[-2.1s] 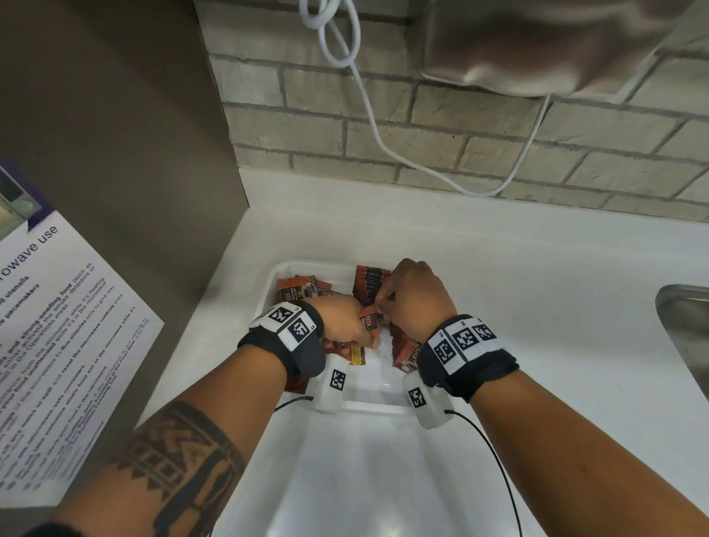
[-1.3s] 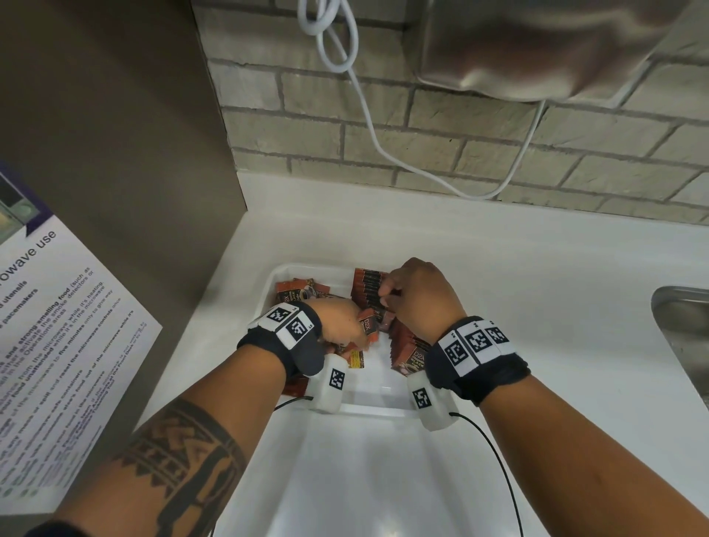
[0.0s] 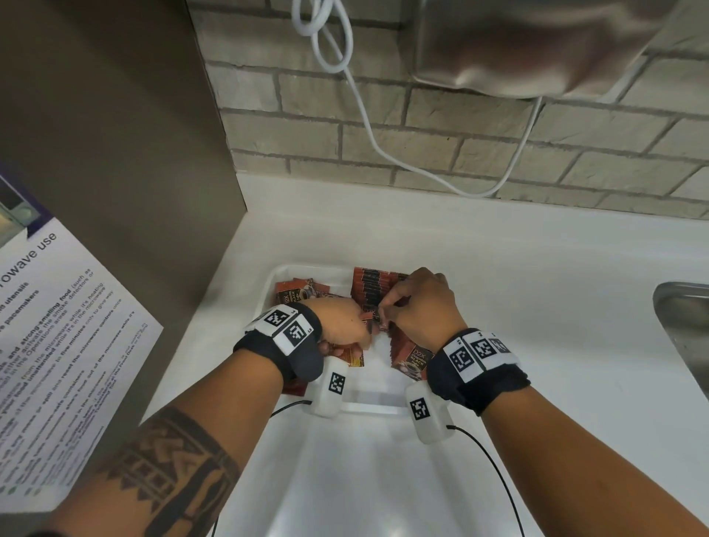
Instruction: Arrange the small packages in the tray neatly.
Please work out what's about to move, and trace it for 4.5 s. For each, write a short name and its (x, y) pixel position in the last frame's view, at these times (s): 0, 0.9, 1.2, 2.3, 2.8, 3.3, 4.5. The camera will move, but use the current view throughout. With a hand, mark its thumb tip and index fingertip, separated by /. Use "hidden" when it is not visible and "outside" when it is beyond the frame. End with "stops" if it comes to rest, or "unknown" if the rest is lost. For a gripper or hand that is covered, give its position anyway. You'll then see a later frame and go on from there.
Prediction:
orange coffee sachet: hidden hidden (362, 306) (377, 320) (379, 322) (379, 322) (372, 320)
left hand: (365, 344)/(359, 352) (367, 347)/(358, 354) (365, 334)/(377, 333) (365, 337)/(363, 340) (368, 344)/(367, 340) (367, 345)/(363, 344) (314, 329)/(336, 313)
right hand: (381, 310)/(379, 315) (384, 307)/(384, 302) (373, 304)/(375, 300) (384, 312)/(381, 317) (382, 315)/(377, 310) (380, 313)/(382, 308) (345, 375)/(346, 369)

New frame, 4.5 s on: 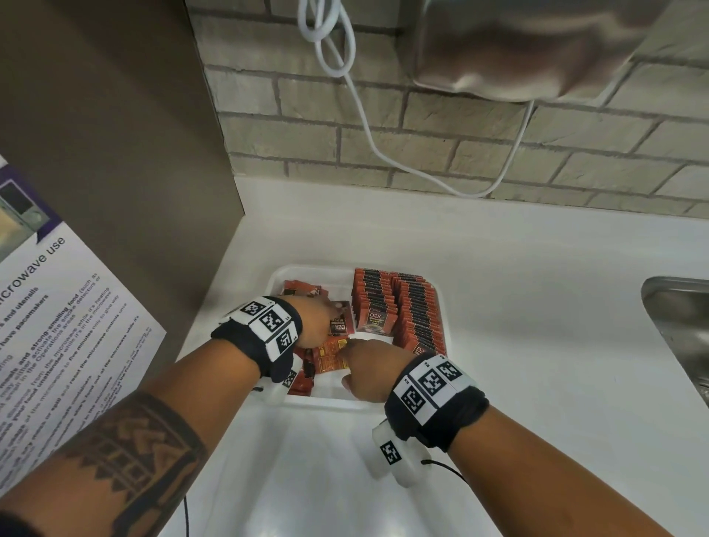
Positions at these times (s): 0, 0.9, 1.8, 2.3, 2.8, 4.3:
bunch of orange coffee sachets: (328, 354) (330, 360) (329, 364) (329, 364) (328, 371) (333, 367)
left hand: (318, 329)/(338, 314) (318, 323)/(328, 318) (321, 340)/(331, 317) (316, 340)/(328, 323) (324, 367)/(334, 340) (325, 381)/(336, 350)
right hand: (350, 374)/(350, 369) (352, 371)/(340, 353) (356, 376)/(338, 359) (357, 374)/(339, 365) (361, 365)/(353, 369) (337, 366)/(348, 364)

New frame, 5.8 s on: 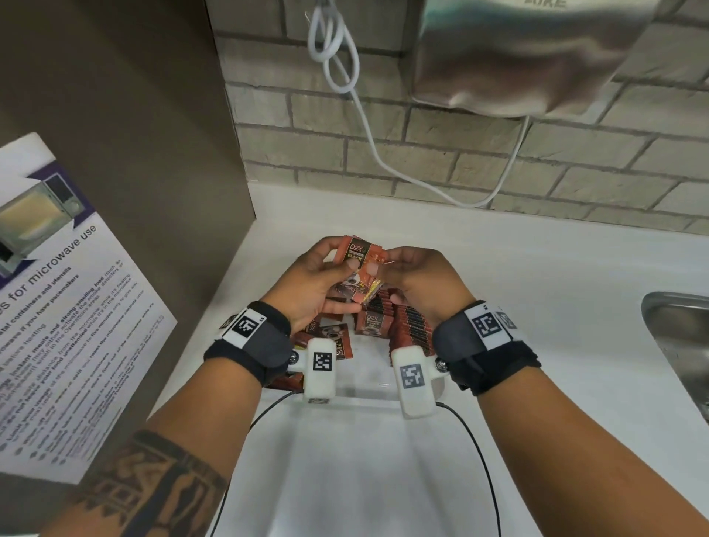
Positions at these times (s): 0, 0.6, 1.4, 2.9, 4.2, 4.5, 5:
bunch of orange coffee sachets: (358, 271) (329, 287) (310, 277) (331, 278) (354, 275) (342, 270) (338, 271)
orange coffee sachet: (336, 340) (336, 340) (330, 360) (374, 281) hidden hidden hidden
left hand: (358, 260)/(360, 247) (336, 278)/(347, 278) (316, 271)/(333, 262) (341, 278)/(356, 256) (363, 294)/(370, 275) (351, 283)/(355, 267) (343, 270)/(336, 261)
right hand: (366, 265)/(374, 264) (357, 283)/(363, 268) (345, 365)/(332, 340) (358, 289)/(374, 274) (352, 274)/(359, 261) (389, 258)/(381, 239) (352, 294)/(363, 290)

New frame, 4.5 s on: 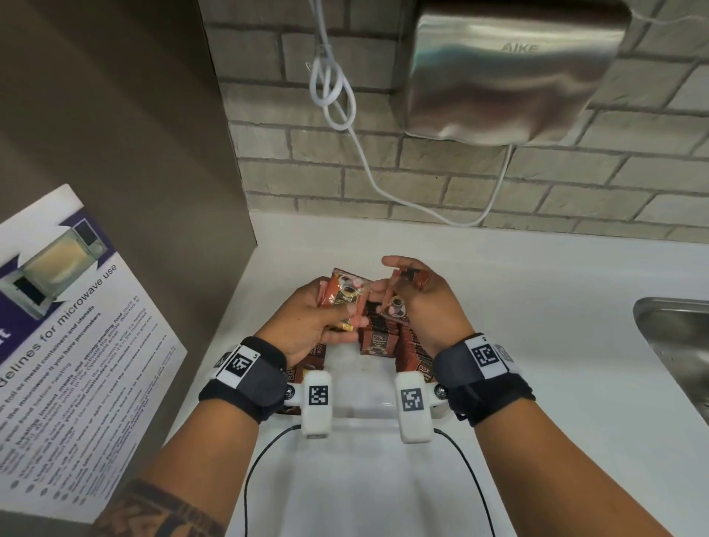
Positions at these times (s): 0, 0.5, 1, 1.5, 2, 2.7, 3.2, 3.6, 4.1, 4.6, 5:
bunch of orange coffee sachets: (348, 293) (345, 295) (374, 309) (365, 285) (355, 297) (375, 320) (379, 302) (372, 297) (375, 293) (378, 299) (339, 322)
left hand: (358, 306)/(360, 290) (350, 294)/(342, 285) (354, 289)/(356, 283) (354, 303)/(352, 268) (349, 280)/(355, 274) (381, 336)/(400, 289) (385, 327)/(401, 274) (388, 286)/(393, 265) (396, 287)/(396, 270) (398, 314)/(393, 283) (352, 329)/(345, 319)
right hand: (393, 280)/(383, 263) (359, 316)/(369, 312) (371, 283)/(364, 285) (375, 288)/(380, 264) (353, 303)/(357, 291) (358, 306)/(350, 297) (374, 298)/(368, 293) (377, 298)/(372, 285) (391, 282)/(393, 276) (394, 291)/(397, 284) (390, 323)/(388, 323)

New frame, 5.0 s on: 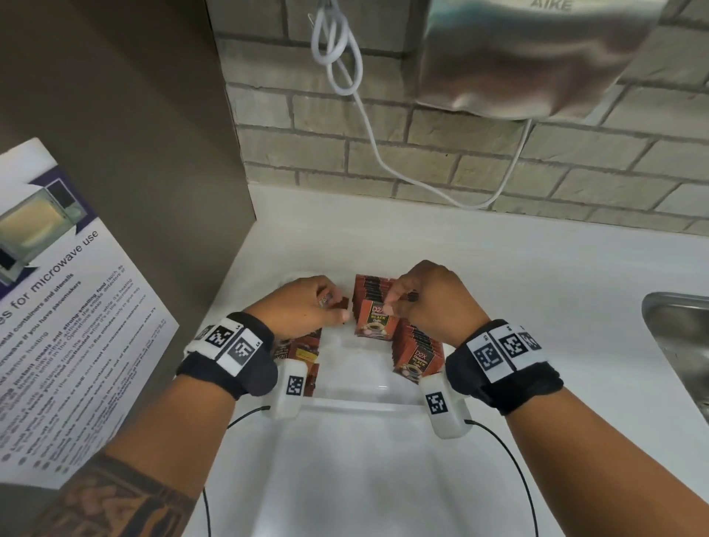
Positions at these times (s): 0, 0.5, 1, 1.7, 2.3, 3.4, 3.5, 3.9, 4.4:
bunch of orange coffee sachets: (336, 302) hidden hidden (357, 334) (332, 292) hidden hidden hidden hidden
orange coffee sachet: hidden hidden hidden hidden (379, 318) (376, 334) (376, 334) (379, 332) hidden
orange coffee sachet: hidden hidden hidden hidden (327, 334) (347, 377) stops
left hand: (348, 311)/(342, 299) (363, 370)/(365, 364) (369, 364)/(359, 360) (365, 354)/(351, 352) (349, 301)/(345, 313) (373, 358)/(355, 367) (373, 359)/(355, 367) (366, 363)/(357, 370) (376, 329)/(366, 328)
right hand: (388, 306)/(386, 306) (383, 319)/(379, 321) (383, 317)/(380, 313) (388, 314)/(387, 315) (393, 303)/(391, 305) (386, 322)/(381, 317) (384, 323)/(381, 319) (386, 317)/(383, 313) (382, 304)/(383, 300)

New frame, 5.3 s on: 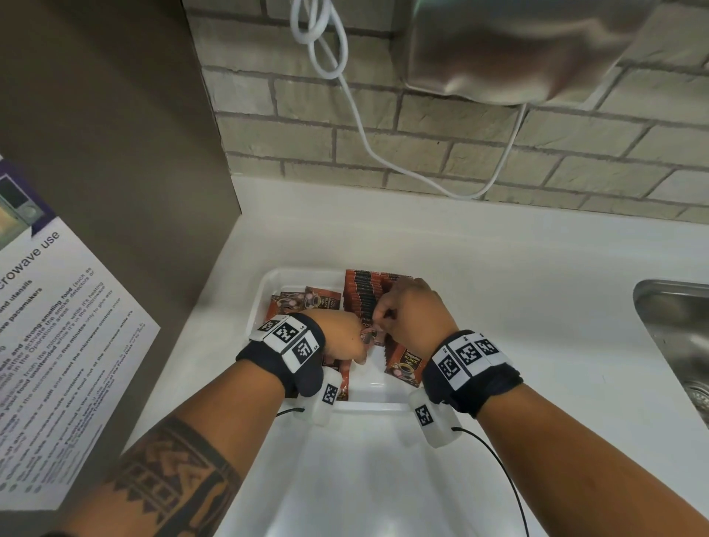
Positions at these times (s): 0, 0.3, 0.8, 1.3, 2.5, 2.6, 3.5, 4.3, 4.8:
orange coffee sachet: (340, 379) (340, 379) (340, 379) (340, 379) (340, 379) (340, 379) (340, 379) (376, 342) (376, 343)
orange coffee sachet: hidden hidden (359, 314) (364, 308) (373, 335) (373, 335) hidden hidden hidden
left hand: (363, 358)/(346, 369) (359, 361)/(345, 373) (357, 340)/(371, 340) (354, 339)/(337, 319) (360, 366)/(358, 357) (357, 359)/(354, 354) (298, 332)/(297, 342) (355, 359)/(357, 359) (356, 362)/(356, 367)
right hand: (379, 321)/(374, 326) (376, 320)/(374, 318) (371, 307)/(371, 306) (385, 293)/(379, 295) (380, 320)/(375, 319) (381, 318)/(377, 316) (343, 360)/(346, 357) (386, 322)/(381, 331) (386, 320)/(382, 327)

